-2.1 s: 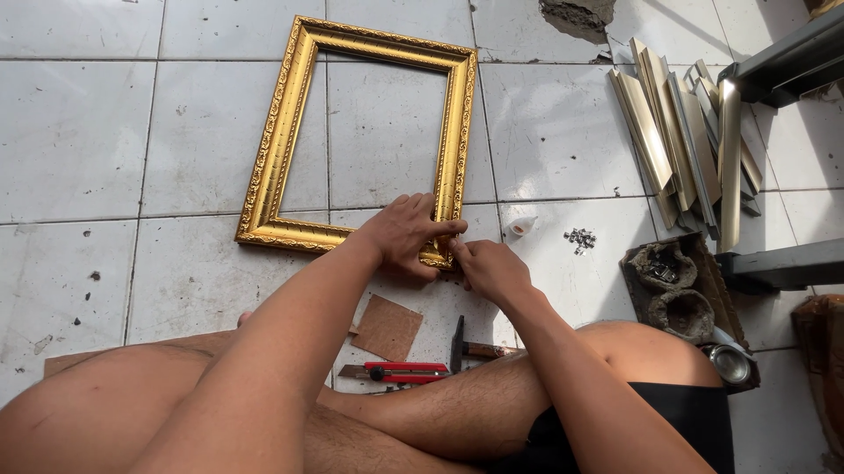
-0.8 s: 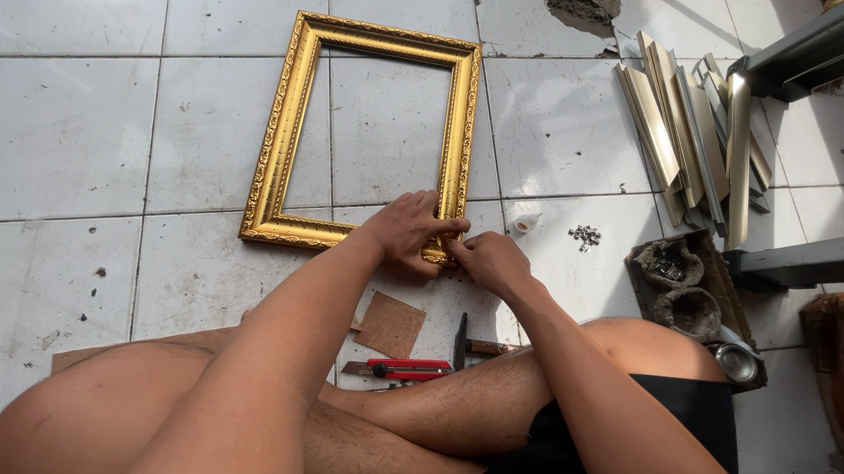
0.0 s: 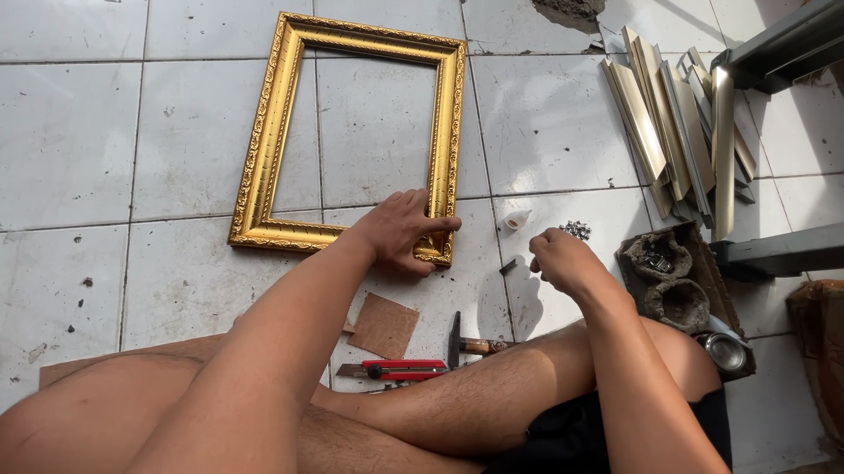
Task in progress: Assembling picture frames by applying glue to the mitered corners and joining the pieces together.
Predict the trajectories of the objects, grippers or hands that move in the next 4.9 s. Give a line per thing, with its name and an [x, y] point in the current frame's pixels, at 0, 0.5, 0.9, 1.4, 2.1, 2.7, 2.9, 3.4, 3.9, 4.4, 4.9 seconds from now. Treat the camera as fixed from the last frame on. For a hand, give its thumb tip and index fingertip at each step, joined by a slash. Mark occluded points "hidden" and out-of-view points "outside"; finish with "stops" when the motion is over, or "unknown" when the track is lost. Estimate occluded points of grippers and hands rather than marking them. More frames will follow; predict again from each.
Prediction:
small white glue bottle: [516, 220] [519, 217] [492, 253] [478, 266] [474, 270] [471, 270] [471, 269] [469, 269] [468, 269] [516, 224] [519, 225]
right hand: [541, 246]/[537, 252] [508, 215]/[506, 210] [485, 262]/[493, 255] [473, 279]/[481, 268] [466, 279]/[476, 272] [460, 274]/[475, 274] [459, 275]/[474, 275] [460, 275]/[475, 280] [459, 277]/[473, 285] [508, 226]/[512, 231] [517, 238]/[533, 209]

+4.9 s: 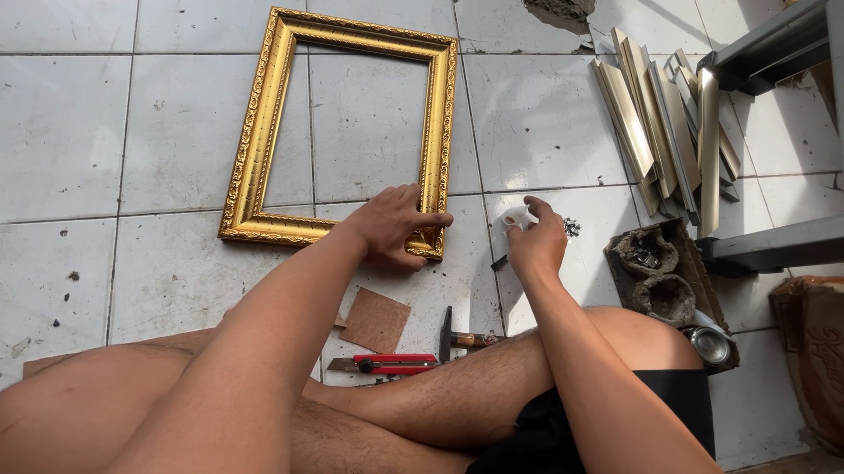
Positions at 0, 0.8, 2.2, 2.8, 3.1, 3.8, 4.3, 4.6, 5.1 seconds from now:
small white glue bottle: [514, 220] [514, 218] [514, 218] [483, 231] [465, 237] [501, 208] [511, 211] [509, 224] [509, 224]
small dark stick: [500, 262] [446, 269] [499, 264] [499, 264] [499, 264] [499, 264] [499, 264] [499, 264] hidden
left hand: [423, 261]/[457, 211] [423, 261]/[457, 213] [427, 263]/[459, 215] [436, 265]/[459, 217] [435, 267]/[459, 217] [434, 266]/[460, 215] [429, 265]/[443, 229] [449, 261]/[448, 256] [371, 244]/[361, 234]
right hand: [513, 233]/[528, 204] [435, 238]/[453, 274] [527, 237]/[567, 212] [471, 233]/[472, 220] [465, 253]/[467, 233] [490, 218]/[496, 208] [501, 223]/[521, 194] [539, 230]/[565, 219] [479, 228]/[462, 232]

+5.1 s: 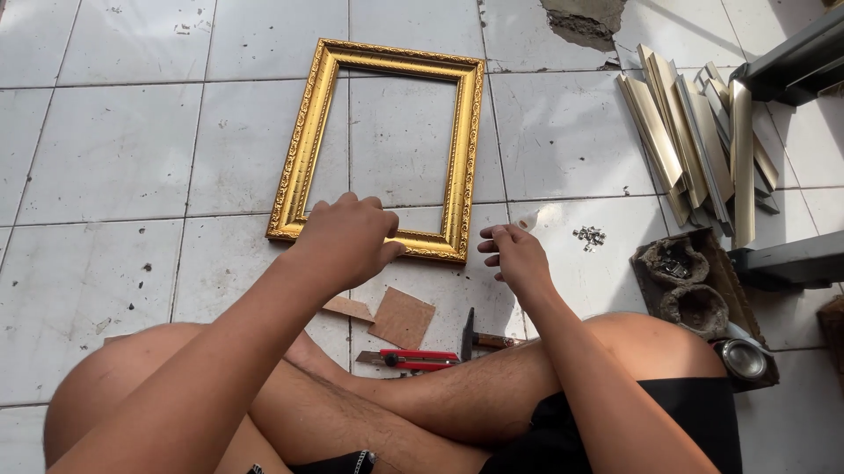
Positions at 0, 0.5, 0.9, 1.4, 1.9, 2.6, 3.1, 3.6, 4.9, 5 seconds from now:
ornate gold picture frame: [386, 146] [382, 138] [385, 143] [390, 144] [395, 132] [485, 48] [602, 70] [585, 118] [539, 101] [529, 99]
left hand: [395, 244]/[387, 235] [367, 241]/[390, 225] [363, 241]/[387, 220] [418, 254]/[390, 255] [391, 225]/[346, 227] [407, 193]/[350, 173] [434, 178]/[392, 142] [431, 199]/[396, 172] [425, 203]/[389, 186] [427, 200]/[389, 187]
right hand: [499, 230]/[483, 236] [478, 245]/[479, 244] [471, 226]/[476, 234] [479, 198]/[475, 211] [467, 218]/[463, 211] [453, 235]/[458, 207] [437, 255]/[453, 217] [471, 253]/[458, 224] [457, 271]/[457, 238] [455, 269]/[455, 238]

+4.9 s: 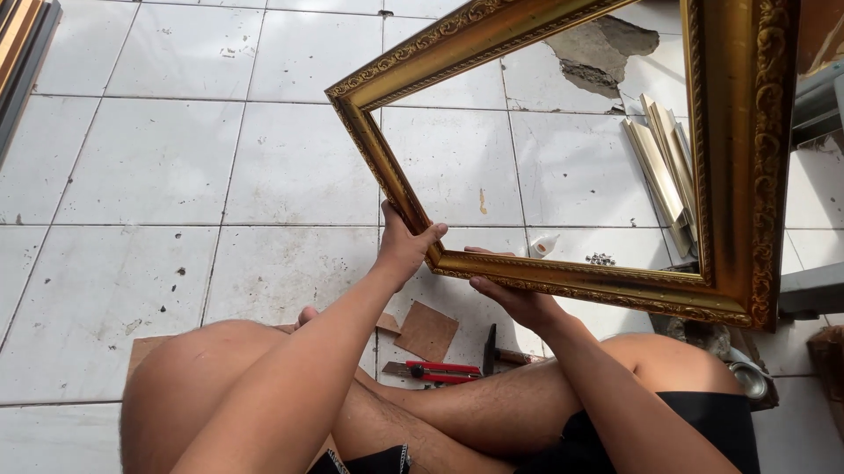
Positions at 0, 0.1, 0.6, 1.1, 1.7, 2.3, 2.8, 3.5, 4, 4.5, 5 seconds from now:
ornate gold picture frame: [547, 138] [539, 136] [549, 145] [556, 179] [594, 217] [595, 213] [591, 214] [579, 225] [576, 227] stops
small white glue bottle: [542, 245] [542, 245] [542, 245] [542, 245] [539, 245] [537, 246] [535, 243] [518, 250] stops
left hand: [442, 222]/[409, 206] [445, 218]/[409, 206] [452, 226]/[412, 210] [457, 233]/[418, 211] [481, 238]/[447, 208] [495, 238]/[458, 211] stops
right hand: [470, 284]/[470, 254] [468, 283]/[468, 255] [463, 284]/[467, 253] [462, 295]/[462, 256] [491, 269]/[485, 258] [530, 251]/[552, 222] [531, 243]/[527, 231] [511, 257]/[512, 241] [518, 253]/[510, 240] stops

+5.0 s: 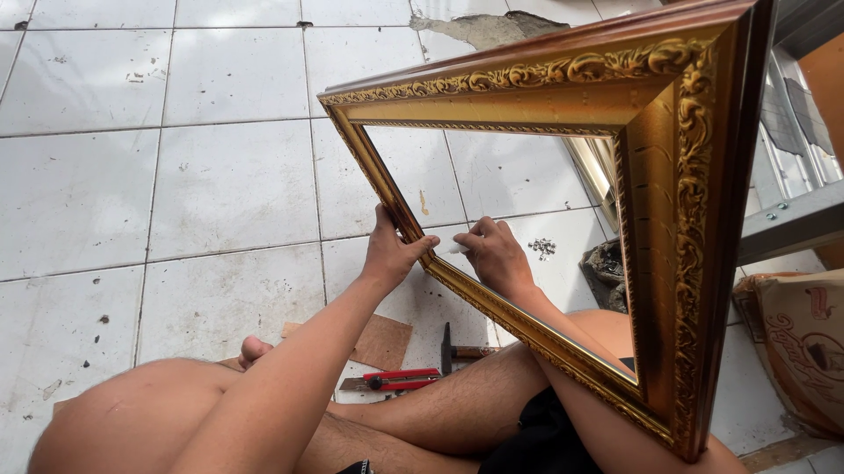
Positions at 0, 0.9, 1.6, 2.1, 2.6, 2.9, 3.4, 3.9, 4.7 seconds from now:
ornate gold picture frame: [512, 221] [513, 213] [516, 202] [517, 214] [520, 203] [525, 188] [518, 119] [493, 92] [426, 95]
small white glue bottle: [462, 246] [486, 236] [501, 246] [498, 247] stops
left hand: [436, 237]/[401, 217] [437, 237]/[400, 218] [438, 238]/[400, 218] [440, 238]/[402, 217] [440, 237]/[401, 220] [438, 235]/[396, 219] [416, 223]/[378, 211] [404, 213]/[374, 205] [388, 214]/[331, 230]
right hand: [467, 247]/[457, 241] [485, 242]/[486, 230] [494, 258]/[508, 238] [453, 243]/[461, 254] [445, 248]/[447, 268] [446, 247]/[445, 268] [429, 233]/[426, 262] [446, 242]/[427, 251] [425, 238]/[430, 241]

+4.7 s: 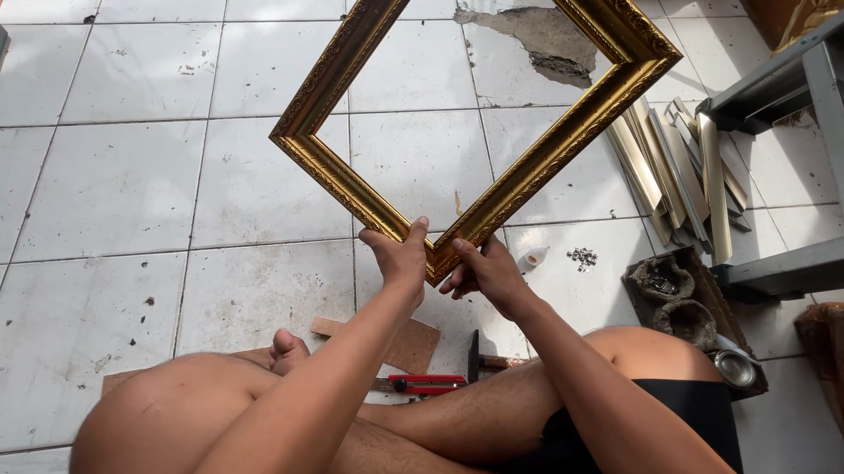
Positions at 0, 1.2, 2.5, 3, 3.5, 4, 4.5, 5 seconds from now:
ornate gold picture frame: [464, 92] [426, 122] [443, 106] [438, 114] [434, 102] [441, 109] [456, 113] [491, 100]
left hand: [420, 216]/[363, 229] [423, 231]/[377, 241] [425, 228]/[387, 228] [424, 230]/[387, 234] [410, 225]/[389, 236] [412, 220]/[364, 232] [416, 204]/[392, 200] [423, 195]/[394, 206]

